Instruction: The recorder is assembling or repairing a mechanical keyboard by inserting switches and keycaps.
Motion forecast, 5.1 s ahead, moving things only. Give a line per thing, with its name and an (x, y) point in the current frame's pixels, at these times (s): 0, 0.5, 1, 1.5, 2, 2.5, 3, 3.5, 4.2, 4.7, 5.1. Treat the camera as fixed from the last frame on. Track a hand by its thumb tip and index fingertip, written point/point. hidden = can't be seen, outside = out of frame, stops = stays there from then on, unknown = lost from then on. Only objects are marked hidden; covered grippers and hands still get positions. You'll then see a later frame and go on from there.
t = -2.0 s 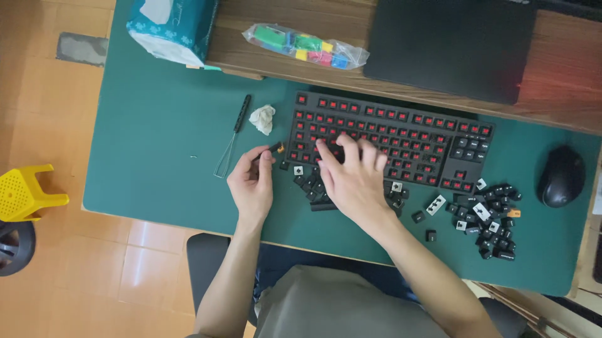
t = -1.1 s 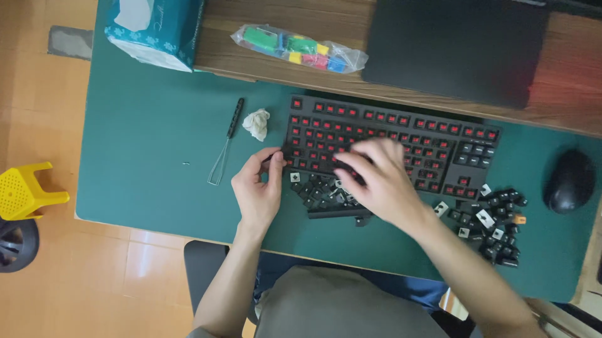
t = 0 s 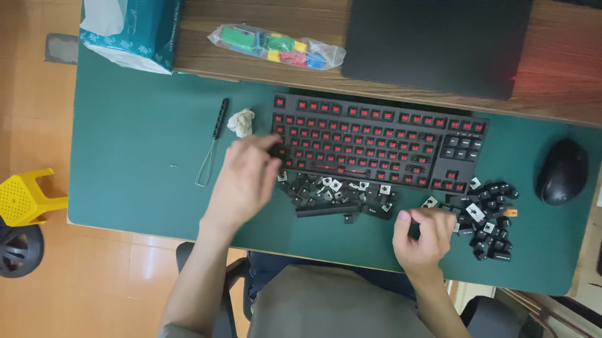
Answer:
small black cleaning brush: (277, 150) hidden hidden hidden (248, 149) (270, 129) hidden hidden hidden hidden hidden
left hand: (276, 162)/(266, 162) (297, 174)/(280, 167) (295, 164)/(280, 161) (295, 160)/(281, 158) (239, 142)/(242, 144) (271, 127)/(277, 120) (285, 122)/(290, 120) (283, 122)/(291, 121) (348, 147)/(365, 143) (337, 160)/(343, 164) (417, 181)/(422, 184)
right hand: (408, 212)/(409, 216) (411, 211)/(412, 217) (414, 208)/(412, 217) (415, 208)/(412, 217) (415, 207)/(413, 216) (418, 208)/(415, 216) (419, 207)/(416, 217) (421, 207)/(416, 217) (421, 208)/(421, 215) (424, 209)/(421, 217) (426, 209)/(423, 217)

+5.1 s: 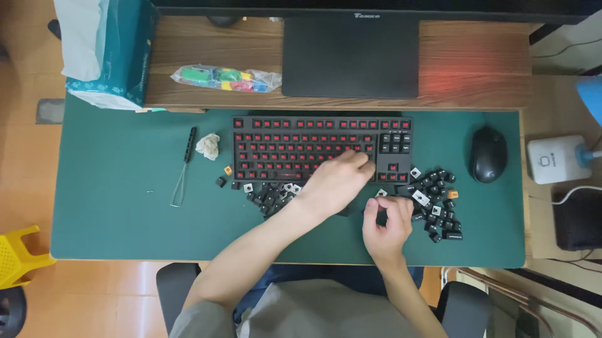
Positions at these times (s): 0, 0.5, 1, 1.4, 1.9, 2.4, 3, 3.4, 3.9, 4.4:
left hand: (360, 173)/(365, 175) (319, 173)/(332, 166) (324, 175)/(326, 179) (314, 169)/(319, 171) (305, 167)/(314, 166) (302, 146)/(311, 142) (309, 127)/(318, 123) (322, 123)/(333, 121) (325, 124)/(335, 122) (315, 126)/(319, 128)

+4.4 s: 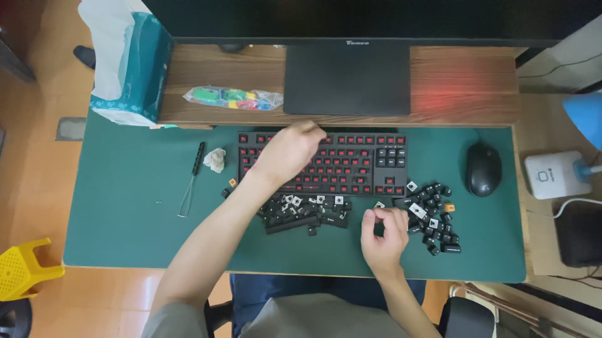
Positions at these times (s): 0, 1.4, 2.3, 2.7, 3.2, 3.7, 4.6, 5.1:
crumpled white wad: (215, 160) (215, 160) (293, 154) (369, 160) (368, 180) (287, 158) (250, 173) (256, 165)
left hand: (315, 141)/(319, 143) (195, 203)/(196, 200) (190, 208)/(189, 206) (192, 208)/(192, 206) (192, 207)/(193, 205) (195, 207)/(195, 204) stops
right hand: (371, 209)/(369, 218) (291, 189)/(282, 179) (300, 162)/(286, 155) (378, 164)/(366, 158) (374, 183)/(370, 178) (295, 164)/(285, 158) (258, 176)/(252, 180) (259, 177)/(259, 179)

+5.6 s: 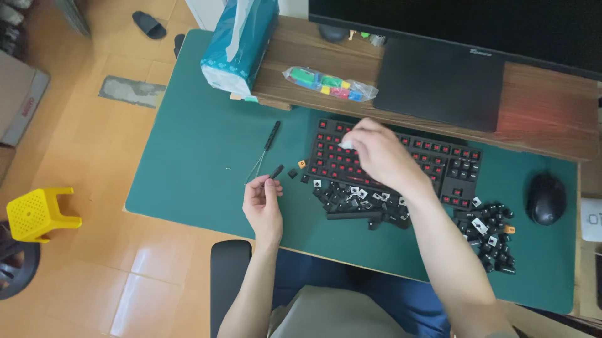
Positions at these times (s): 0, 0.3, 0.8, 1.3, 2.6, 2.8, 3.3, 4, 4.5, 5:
crumpled white wad: (346, 144) (343, 149) (340, 167) (284, 130) stops
left hand: (269, 181)/(270, 178) (270, 180)/(270, 178) (270, 179)/(270, 177) (265, 182)/(266, 180) (448, 149)/(451, 153) (458, 160)/(458, 162) (454, 149)/(450, 149) (448, 148)/(448, 154) (435, 149)/(441, 154) (445, 140)/(442, 148)
right hand: (353, 144)/(346, 146) (347, 151)/(339, 146) (345, 169)/(336, 157) (286, 140)/(286, 136) (470, 183)/(489, 172) (472, 182)/(487, 171) (488, 176)/(493, 167) (480, 175)/(487, 163) stops

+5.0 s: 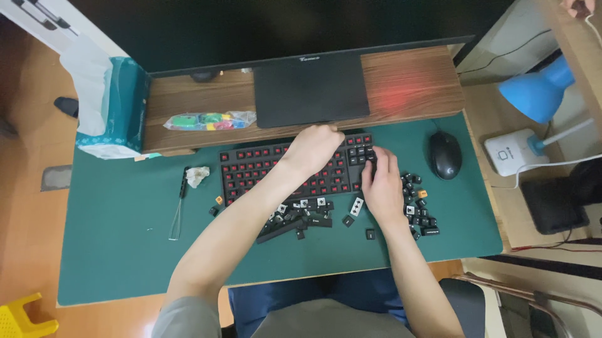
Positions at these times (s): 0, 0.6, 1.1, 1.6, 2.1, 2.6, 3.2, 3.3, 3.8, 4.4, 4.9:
black mechanical keyboard with red switches: (299, 170) (298, 172) (301, 172) (298, 176) (296, 182) stops
left hand: (331, 139)/(332, 146) (323, 143)/(326, 147) (257, 151)/(260, 148) (218, 158)/(220, 156) (225, 165)/(228, 164) (307, 162)/(309, 162) (309, 156)/(306, 157) (309, 160)/(305, 163) (307, 159)/(302, 165) (313, 153)/(312, 149) (299, 146)/(306, 134)
right hand: (369, 162)/(374, 146) (367, 167)/(376, 147) (377, 171)/(379, 154) (374, 168)/(379, 151) (370, 173)/(376, 156) (360, 169)/(372, 156) stops

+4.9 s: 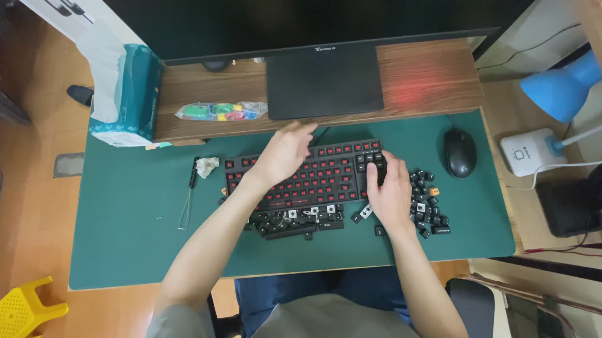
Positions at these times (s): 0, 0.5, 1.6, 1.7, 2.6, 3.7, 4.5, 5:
left hand: (310, 140)/(316, 128) (314, 151)/(319, 149) (313, 145)/(318, 152) (314, 145)/(317, 153) (314, 145)/(320, 154) (318, 144)/(316, 152) (308, 144)/(315, 149) (323, 140)/(319, 150)

